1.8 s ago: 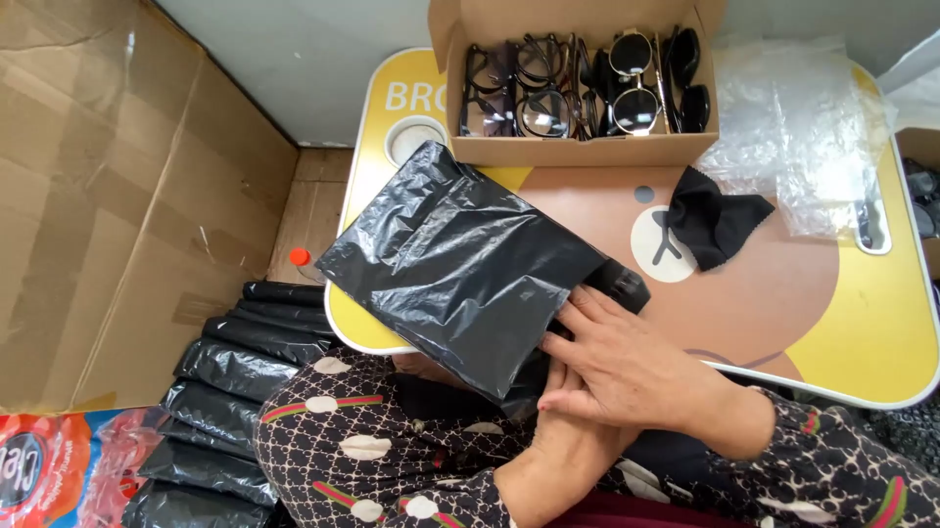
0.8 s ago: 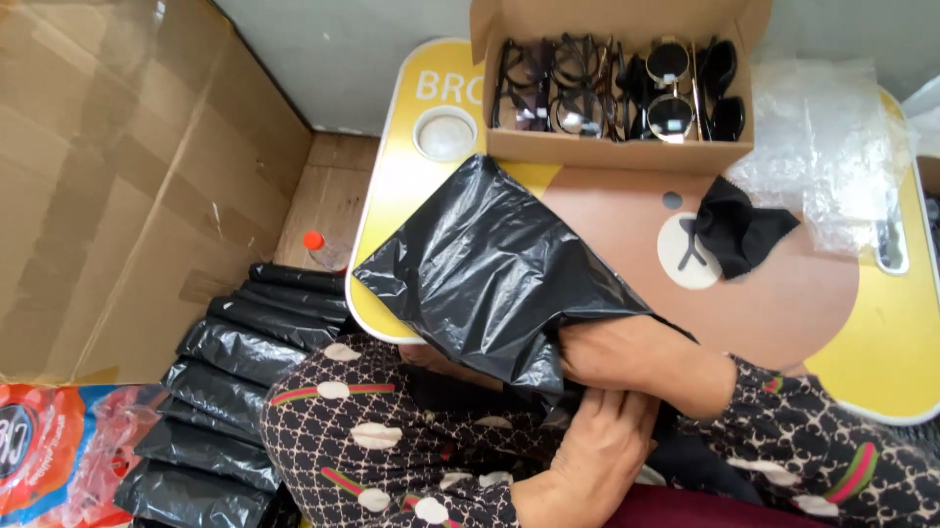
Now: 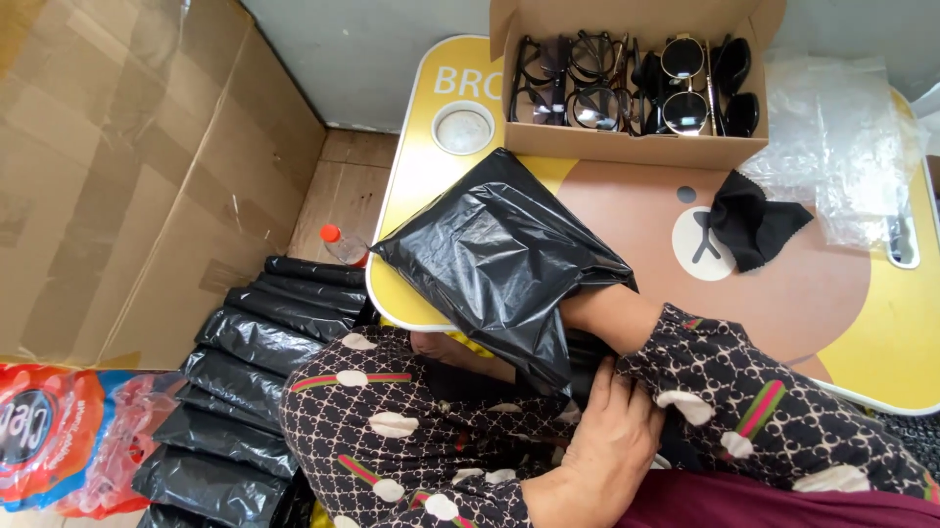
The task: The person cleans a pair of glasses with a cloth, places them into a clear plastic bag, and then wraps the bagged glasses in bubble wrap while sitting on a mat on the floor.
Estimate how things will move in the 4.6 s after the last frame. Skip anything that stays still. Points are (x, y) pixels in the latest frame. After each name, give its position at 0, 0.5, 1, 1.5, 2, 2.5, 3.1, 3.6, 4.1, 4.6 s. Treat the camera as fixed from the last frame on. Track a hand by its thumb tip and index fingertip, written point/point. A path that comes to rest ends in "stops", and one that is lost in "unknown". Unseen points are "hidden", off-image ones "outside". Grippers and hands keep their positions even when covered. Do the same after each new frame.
black plastic mailer bag: (507, 267) (521, 286) (530, 303) (549, 328) (545, 306) (523, 279) (519, 274) (551, 263) stops
left hand: (656, 434)/(663, 390) (521, 289)/(516, 233) (510, 311)/(499, 255) (539, 325)/(532, 260) (539, 342)/(555, 260) (456, 322)/(462, 260) (454, 245)/(444, 179) (480, 220)/(443, 140) (478, 235)/(465, 198) (477, 231)/(474, 194)
right hand: (553, 331)/(566, 316) (569, 370)/(591, 349) (638, 342)/(621, 307) (651, 408)/(639, 338) (569, 334)/(555, 267) (589, 321)/(584, 256) (598, 282)/(610, 232) (621, 220)/(659, 144) (618, 236)/(658, 148) (619, 219)/(662, 143)

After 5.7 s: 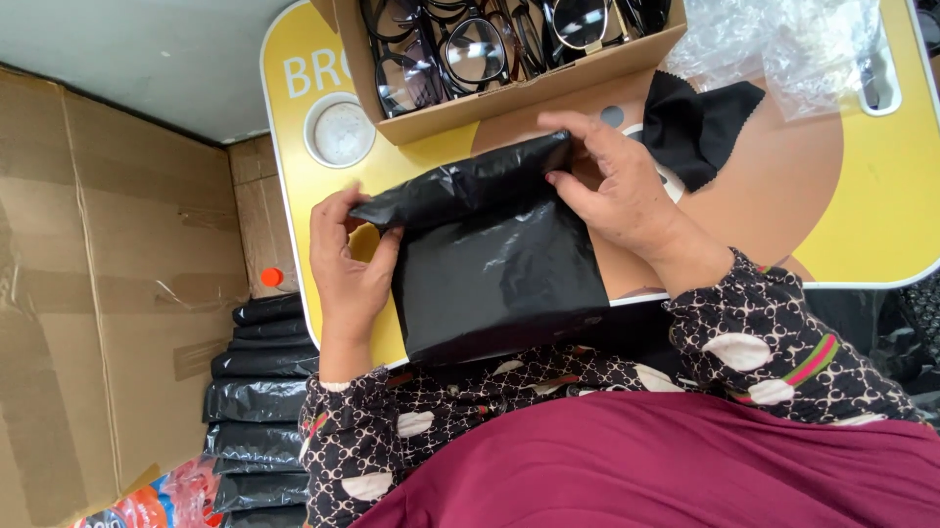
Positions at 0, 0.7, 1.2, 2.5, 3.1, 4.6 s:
left hand: (396, 225)/(355, 185) (422, 254)/(397, 238) (418, 234)/(403, 223) (460, 259)/(441, 227) (407, 236)/(402, 203) (422, 252)/(415, 203)
right hand: (550, 176)/(542, 120) (551, 198)/(546, 183) (526, 200)/(545, 183) (510, 241)/(509, 210) (536, 183)/(544, 182) (552, 186)/(547, 176)

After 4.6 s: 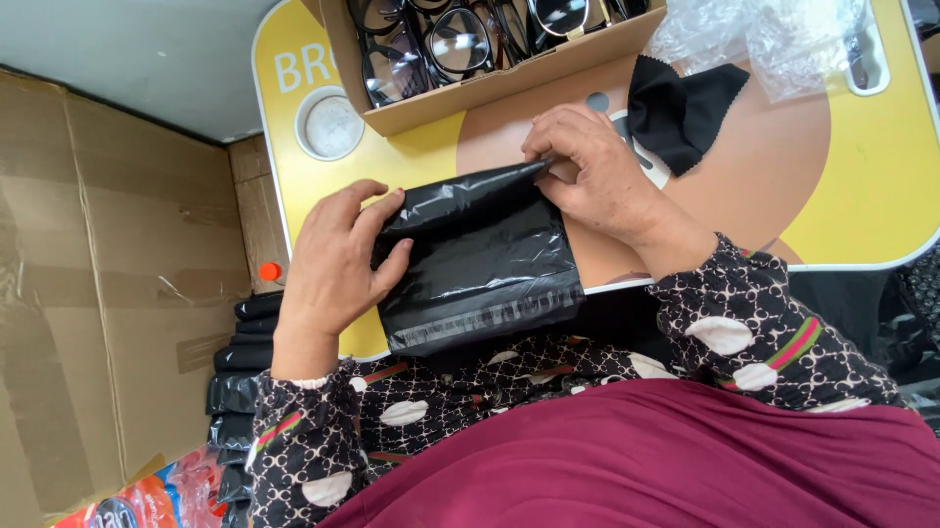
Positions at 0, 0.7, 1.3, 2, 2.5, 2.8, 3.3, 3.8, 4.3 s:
black plastic mailer bag: (476, 252) (475, 257) (474, 230) (476, 263) (457, 272) (459, 275) (417, 353) outside outside
left hand: (409, 241)/(400, 193) (400, 255)/(403, 225) (405, 250)/(394, 203) (430, 314)/(429, 293) (431, 299)/(385, 255) (435, 300)/(388, 260) (364, 412)/(317, 384) outside outside
right hand: (536, 174)/(530, 164) (533, 212)/(531, 186) (531, 199)/(522, 155) (582, 272)/(545, 261) (507, 272)/(492, 213) (515, 265)/(497, 214) (502, 314)/(478, 285) outside outside

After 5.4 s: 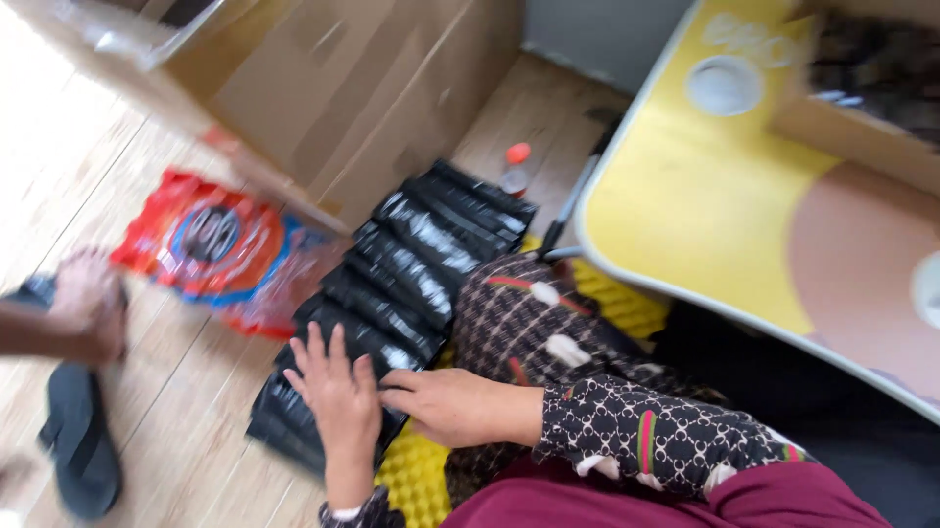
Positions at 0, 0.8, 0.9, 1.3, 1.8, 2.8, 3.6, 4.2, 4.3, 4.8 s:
bunch of dark glasses: hidden outside outside outside outside outside outside outside outside (916, 62)
left hand: (362, 356)/(338, 328) outside outside outside outside outside outside outside outside (926, 66)/(875, 15)
right hand: (410, 421)/(381, 398) (893, 165)/(900, 144) (933, 164)/outside (897, 183)/(924, 159) outside outside outside outside outside (935, 34)/(934, 53)

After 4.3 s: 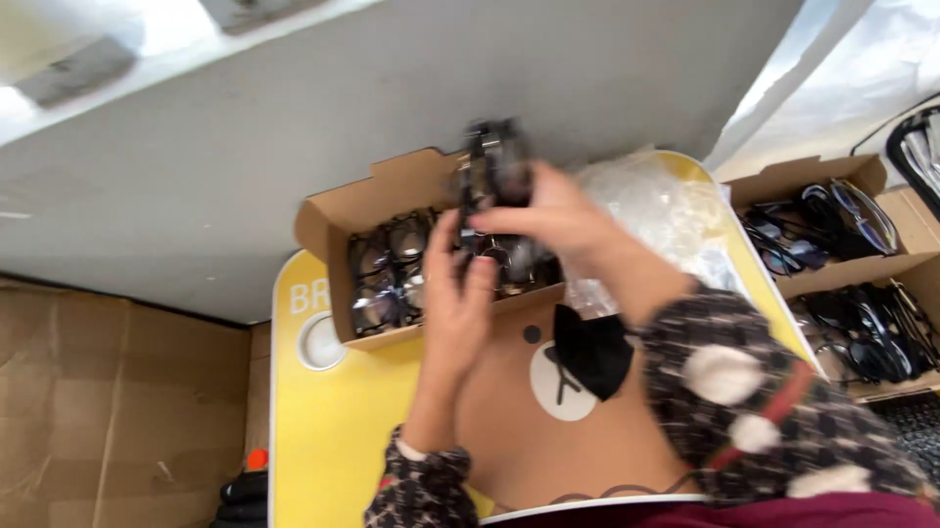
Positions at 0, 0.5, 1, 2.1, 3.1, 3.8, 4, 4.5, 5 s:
bunch of dark glasses: (496, 198) (399, 246) (413, 240) (417, 247) (441, 242) stops
black-framed clear-lens glasses: hidden hidden hidden (363, 277) (441, 384) (432, 384) (444, 390) stops
black cleaning cloth: (590, 349) (590, 349) (590, 349) hidden (569, 333) (421, 352) (419, 338) (418, 340) (426, 325)
left hand: (482, 261)/(450, 214) (373, 280)/(343, 248) (356, 285)/(342, 247) (374, 296)/(359, 268) (448, 364)/(453, 327) (434, 357)/(438, 335) (434, 358)/(436, 333) (426, 350)/(423, 321) (420, 345)/(410, 312)
right hand: (460, 230)/(478, 187) (376, 244)/(416, 222) (469, 213)/(477, 188) (442, 226)/(449, 243) (545, 352)/(547, 324) (427, 427)/(403, 380) (438, 433)/(401, 357) (444, 446)/(404, 355) (446, 433)/(411, 340)

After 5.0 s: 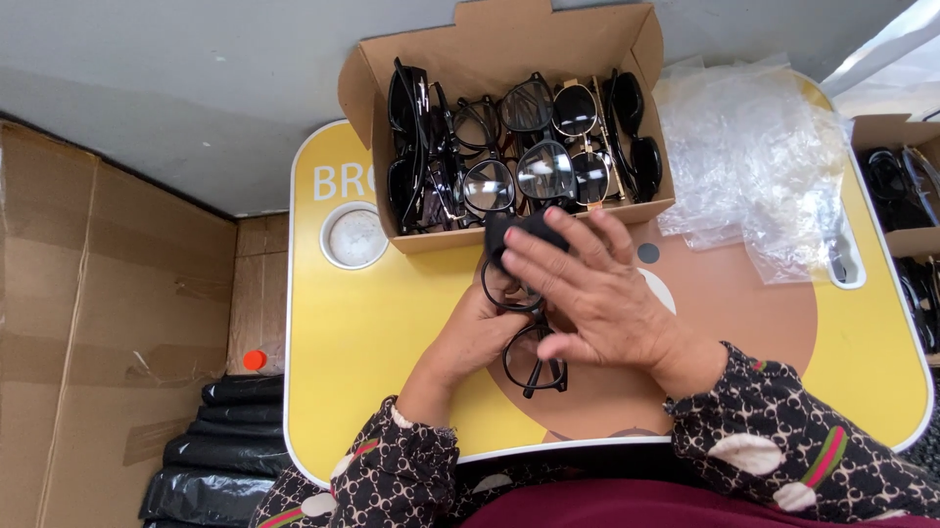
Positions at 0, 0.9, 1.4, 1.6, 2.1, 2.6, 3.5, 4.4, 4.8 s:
black-framed clear-lens glasses: (524, 320) (453, 280) (481, 287) (494, 294) (520, 323) (519, 327) (524, 285) (540, 324) (534, 308)
black cleaning cloth: (520, 241) (515, 288) (514, 299) (526, 319) (549, 309) (546, 312) (537, 315) (552, 277) (544, 293)
left hand: (497, 265)/(487, 224) (457, 248)/(433, 206) (486, 263)/(463, 213) (497, 271)/(478, 217) (539, 309)/(526, 291) (537, 325)/(526, 301) (537, 309)/(522, 280) (547, 360)/(543, 330) (525, 313)/(528, 284)
right hand: (537, 368)/(498, 256) (519, 362)/(499, 338) (535, 307)/(514, 295) (536, 300)/(527, 291) (528, 288)/(526, 271) (533, 290)/(533, 290) (540, 277)/(538, 282) (571, 255)/(562, 260) (553, 278)/(550, 280)

